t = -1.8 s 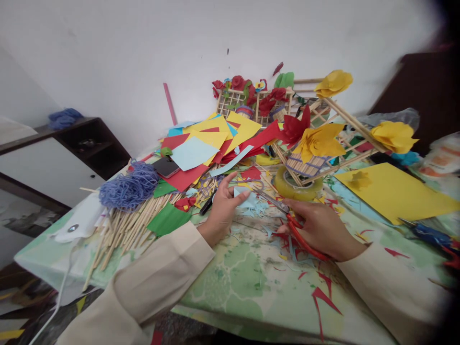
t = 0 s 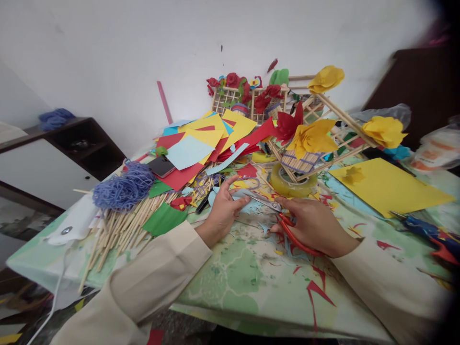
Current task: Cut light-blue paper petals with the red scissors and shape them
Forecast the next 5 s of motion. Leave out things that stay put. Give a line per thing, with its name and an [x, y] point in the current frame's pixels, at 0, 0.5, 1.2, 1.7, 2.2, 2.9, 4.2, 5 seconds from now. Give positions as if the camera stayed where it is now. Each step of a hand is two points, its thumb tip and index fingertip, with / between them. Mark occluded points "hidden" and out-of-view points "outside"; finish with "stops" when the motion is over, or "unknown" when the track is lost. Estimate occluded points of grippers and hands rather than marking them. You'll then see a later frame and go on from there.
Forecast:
red-handled scissors: [280, 215] [280, 215] [280, 216] [280, 215] [279, 215] [281, 216] [282, 216] [287, 208]
light-blue paper petal: [241, 196] [241, 196] [239, 193] [238, 191] [245, 198] [244, 196] [269, 240] [255, 203]
left hand: [253, 198]/[239, 175] [253, 197]/[240, 176] [252, 194]/[238, 173] [248, 190]/[235, 172] [255, 200]/[242, 174] [254, 198]/[241, 172] [279, 242]/[275, 205] [262, 207]/[251, 180]
right hand: [274, 224]/[276, 200] [275, 224]/[275, 203] [275, 223]/[274, 204] [277, 223]/[274, 204] [272, 227]/[272, 203] [278, 223]/[273, 209] [271, 223]/[264, 205] [278, 215]/[278, 197]

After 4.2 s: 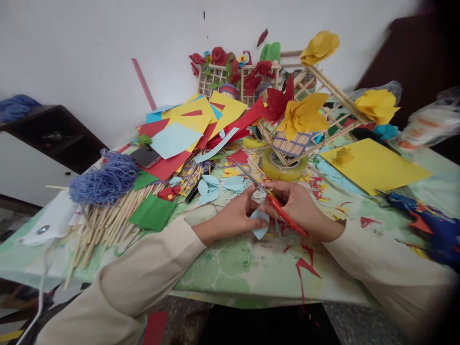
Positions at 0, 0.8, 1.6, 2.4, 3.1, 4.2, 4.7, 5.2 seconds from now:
red-handled scissors: [272, 199] [277, 191] [274, 197] stops
light-blue paper petal: [260, 223] [246, 188] [231, 180] [232, 182] [230, 179] [233, 182] stops
left hand: [269, 225]/[266, 189] [252, 192]/[241, 165] [242, 182]/[230, 159] [243, 184]/[230, 158] [237, 179]/[227, 154] [244, 184]/[229, 155] stops
right hand: [262, 207]/[255, 189] [269, 198]/[269, 181] [266, 207]/[266, 186] [270, 206]/[265, 192] [269, 207]/[267, 192] stops

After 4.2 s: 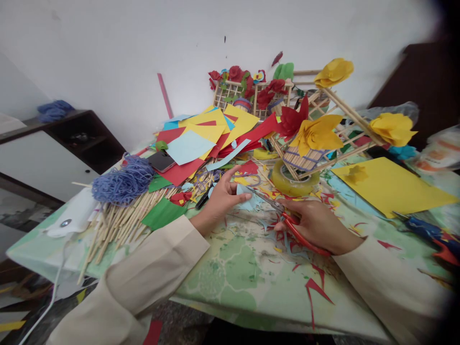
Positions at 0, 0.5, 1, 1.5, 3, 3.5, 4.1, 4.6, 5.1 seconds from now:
light-blue paper petal: [244, 193] [244, 194] [245, 195] [265, 209] [244, 192] stops
left hand: [255, 196]/[241, 166] [255, 197]/[241, 166] [256, 198]/[242, 168] [264, 202]/[261, 185] [251, 193]/[247, 189] [254, 196]/[246, 187] stops
right hand: [277, 223]/[273, 206] [275, 224]/[273, 203] [275, 220]/[275, 203] [274, 218]/[270, 203] [278, 216]/[280, 196] [277, 220]/[277, 200] stops

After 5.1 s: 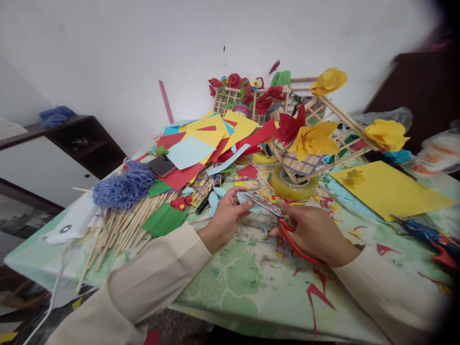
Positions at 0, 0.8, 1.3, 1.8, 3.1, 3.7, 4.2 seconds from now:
light-blue paper petal: [244, 198] [243, 198] [242, 196] [248, 200] [268, 239] [264, 226] [251, 205]
left hand: [255, 202]/[246, 191] [255, 201]/[246, 186] [252, 196]/[243, 182] [257, 204]/[249, 180] [278, 242]/[272, 199] [273, 229]/[265, 191] [261, 208]/[249, 183]

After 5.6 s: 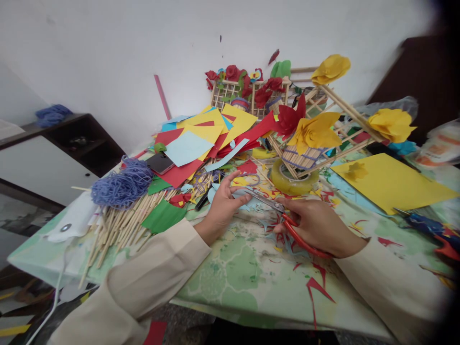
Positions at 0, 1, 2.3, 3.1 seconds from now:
light-blue paper petal: [242, 194] [241, 194] [243, 194] [249, 205]
left hand: [253, 196]/[240, 172] [252, 196]/[240, 168] [253, 195]/[239, 166] [257, 204]/[244, 169]

